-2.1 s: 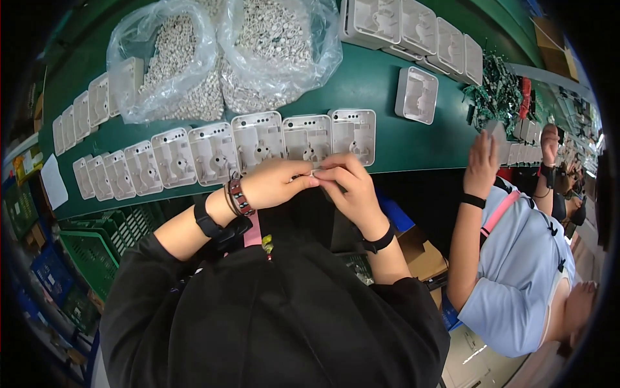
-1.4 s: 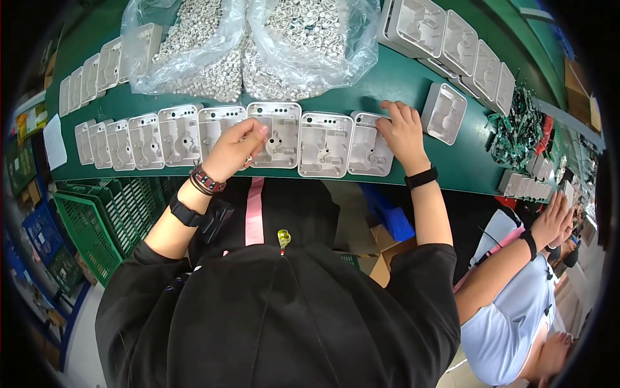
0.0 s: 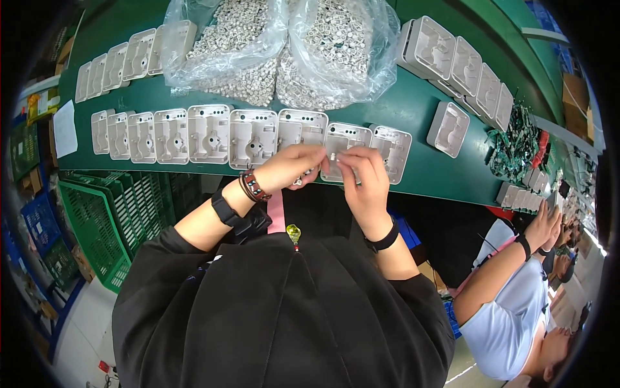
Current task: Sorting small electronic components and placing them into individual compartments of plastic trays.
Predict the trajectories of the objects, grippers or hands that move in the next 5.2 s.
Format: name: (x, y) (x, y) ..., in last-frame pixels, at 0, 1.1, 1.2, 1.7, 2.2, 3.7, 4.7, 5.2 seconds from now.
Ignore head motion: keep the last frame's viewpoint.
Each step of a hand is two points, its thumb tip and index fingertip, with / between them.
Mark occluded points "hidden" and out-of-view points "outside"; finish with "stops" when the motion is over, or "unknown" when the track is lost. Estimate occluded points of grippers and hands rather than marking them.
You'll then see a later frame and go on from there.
handful of small white components: (301, 178) (229, 161) (238, 157) (279, 164) (288, 166) (264, 190) (276, 182) (284, 177)
left hand: (319, 140)/(324, 169) (233, 134)/(248, 141) (242, 132)/(257, 140) (284, 118)/(306, 142) (295, 136)/(299, 161) (280, 196)/(281, 189) (228, 127)/(234, 126) (298, 164)/(293, 162)
right hand: (336, 167)/(338, 159) (357, 137)/(358, 132) (360, 139)/(359, 133) (273, 180)/(281, 167) (306, 179)/(313, 170) (291, 197)/(295, 192) (317, 132)/(314, 117) (309, 177)/(319, 169)

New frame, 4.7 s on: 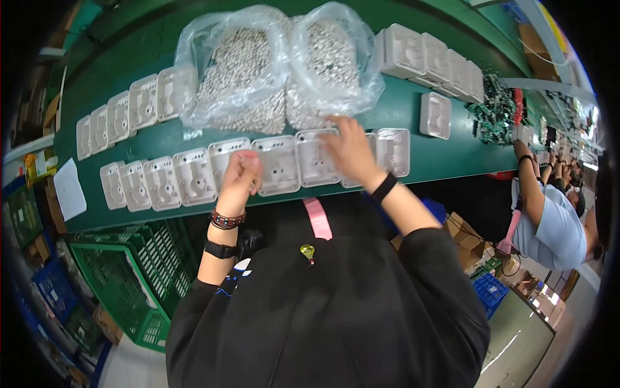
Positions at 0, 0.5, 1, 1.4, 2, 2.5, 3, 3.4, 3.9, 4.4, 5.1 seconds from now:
handful of small white components: (311, 196) (318, 189) hidden hidden hidden (225, 187) hidden hidden hidden (176, 196) (166, 198)
left hand: (253, 159)/(257, 158) (328, 175)/(322, 175) (286, 219)/(270, 211) (227, 187)/(228, 196) (194, 174)/(202, 183) (215, 159)/(235, 170) (215, 175)/(229, 181) (216, 203)/(219, 201) (171, 171)/(180, 172) (166, 173)/(177, 177) (173, 199)/(182, 207)
right hand: (328, 148)/(324, 135) (340, 182)/(347, 174) (294, 210)/(295, 205) (298, 155)/(299, 152) (286, 150)/(283, 147) (242, 186)/(233, 174) (234, 186)/(225, 176) (222, 200)/(218, 196) (247, 150)/(244, 147) (210, 180)/(199, 166) (178, 206)/(175, 202)

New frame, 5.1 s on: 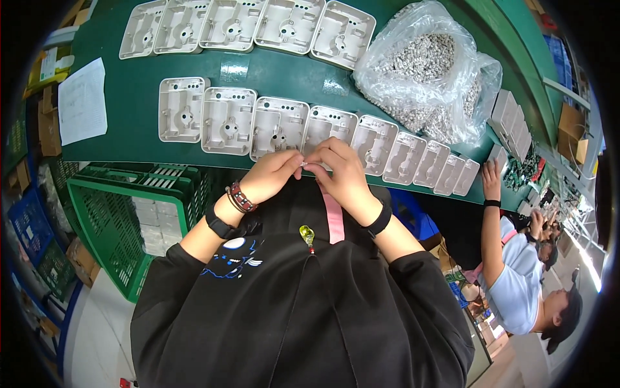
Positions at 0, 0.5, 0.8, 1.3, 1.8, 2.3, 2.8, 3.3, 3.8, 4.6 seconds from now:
handful of small white components: (293, 149) (280, 147) (273, 146) hidden hidden hidden (250, 138) hidden hidden (202, 127)
left hand: (302, 154)/(301, 164) (272, 122)/(285, 129) (263, 119)/(284, 126) (265, 125)/(279, 135) (268, 137)/(271, 143) (263, 129)/(265, 129) (238, 125)/(248, 124) (237, 117)/(253, 119) (213, 121)/(220, 120) (203, 134)/(201, 122)
right hand: (313, 166)/(315, 161) (339, 124)/(342, 119) (327, 132)/(321, 119) (285, 136)/(286, 124) (276, 144)/(275, 133) (298, 119)/(301, 114) (289, 115)/(286, 107) (265, 139)/(260, 132) (247, 132)/(246, 125) (250, 94)/(253, 90)

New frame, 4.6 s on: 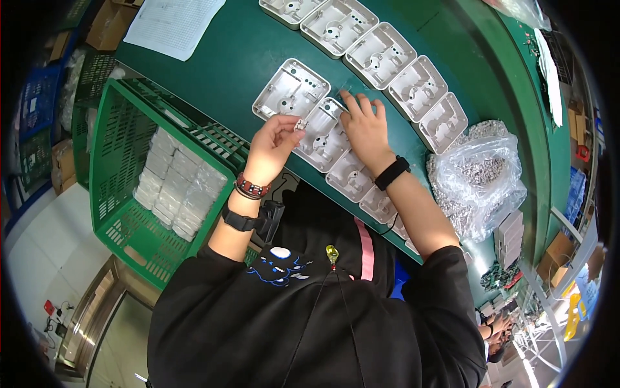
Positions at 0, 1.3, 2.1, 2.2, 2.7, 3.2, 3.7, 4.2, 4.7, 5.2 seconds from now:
handful of small white components: hidden hidden hidden hidden hidden hidden hidden hidden (466, 185) (406, 115)
left hand: (299, 132)/(300, 119) (250, 129)/(251, 121) (300, 87)/(297, 74) (314, 82)/(314, 73) (477, 161)/(483, 155) (465, 148)/(473, 132) (474, 156)/(479, 145) (474, 145)/(475, 128) (487, 169)/(477, 176) (418, 125)/(413, 121)
right hand: (348, 121)/(352, 119) (313, 81)/(315, 80) (435, 253)/(441, 237) (438, 266)/(446, 253) (432, 272)/(437, 264) (448, 274)/(450, 272) (448, 268)/(449, 264) (450, 260)/(450, 256) (481, 199)/(491, 190) (429, 129)/(432, 117)

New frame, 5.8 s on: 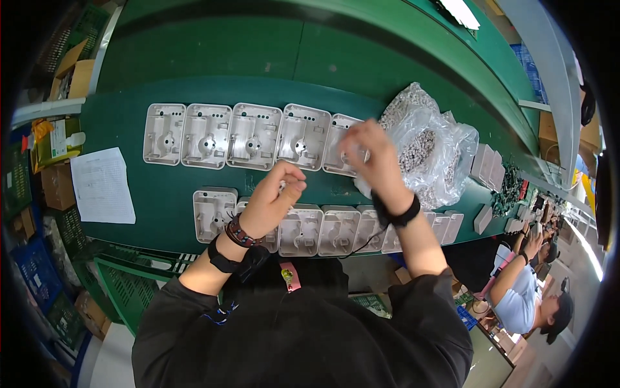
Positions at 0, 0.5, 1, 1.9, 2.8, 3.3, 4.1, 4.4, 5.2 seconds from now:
handful of small white components: (283, 185) (259, 199) (271, 188) (237, 171) (234, 181) (230, 181) (200, 175) (199, 173) (210, 191)
left hand: (304, 186)/(301, 179) (258, 170)/(264, 174) (259, 160)/(284, 161) (224, 152)/(235, 158) (221, 160)/(240, 166) (226, 164)/(235, 165) (214, 171)/(210, 166) (213, 172)/(210, 165) (204, 174)/(207, 175)
right hand: (345, 150)/(347, 145) (358, 132)/(356, 128) (278, 189)/(282, 173) (325, 120)/(326, 117) (240, 187)/(236, 170) (243, 178)/(246, 165) (274, 115)/(274, 113) (277, 116)/(276, 114) (219, 185)/(214, 175)

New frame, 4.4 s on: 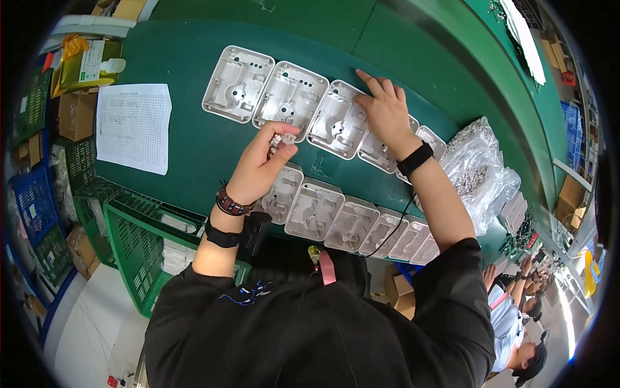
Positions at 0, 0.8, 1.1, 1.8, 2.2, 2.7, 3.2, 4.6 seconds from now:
handful of small white components: (279, 142) (287, 165) (291, 174) (300, 140) (231, 138) (193, 134) (248, 132) (229, 149)
left hand: (298, 146)/(293, 136) (291, 147)/(291, 147) (290, 146)/(307, 162) (285, 134)/(315, 120) (218, 122)/(226, 116) (186, 133)/(192, 125) (256, 130)/(252, 123) (246, 135)/(245, 128)
right hand: (364, 105)/(364, 103) (312, 166)/(313, 154) (305, 163)/(309, 156) (311, 146)/(311, 137) (318, 86)/(319, 83) (327, 87)/(320, 82) (373, 111)/(364, 102) (311, 94)/(309, 82)

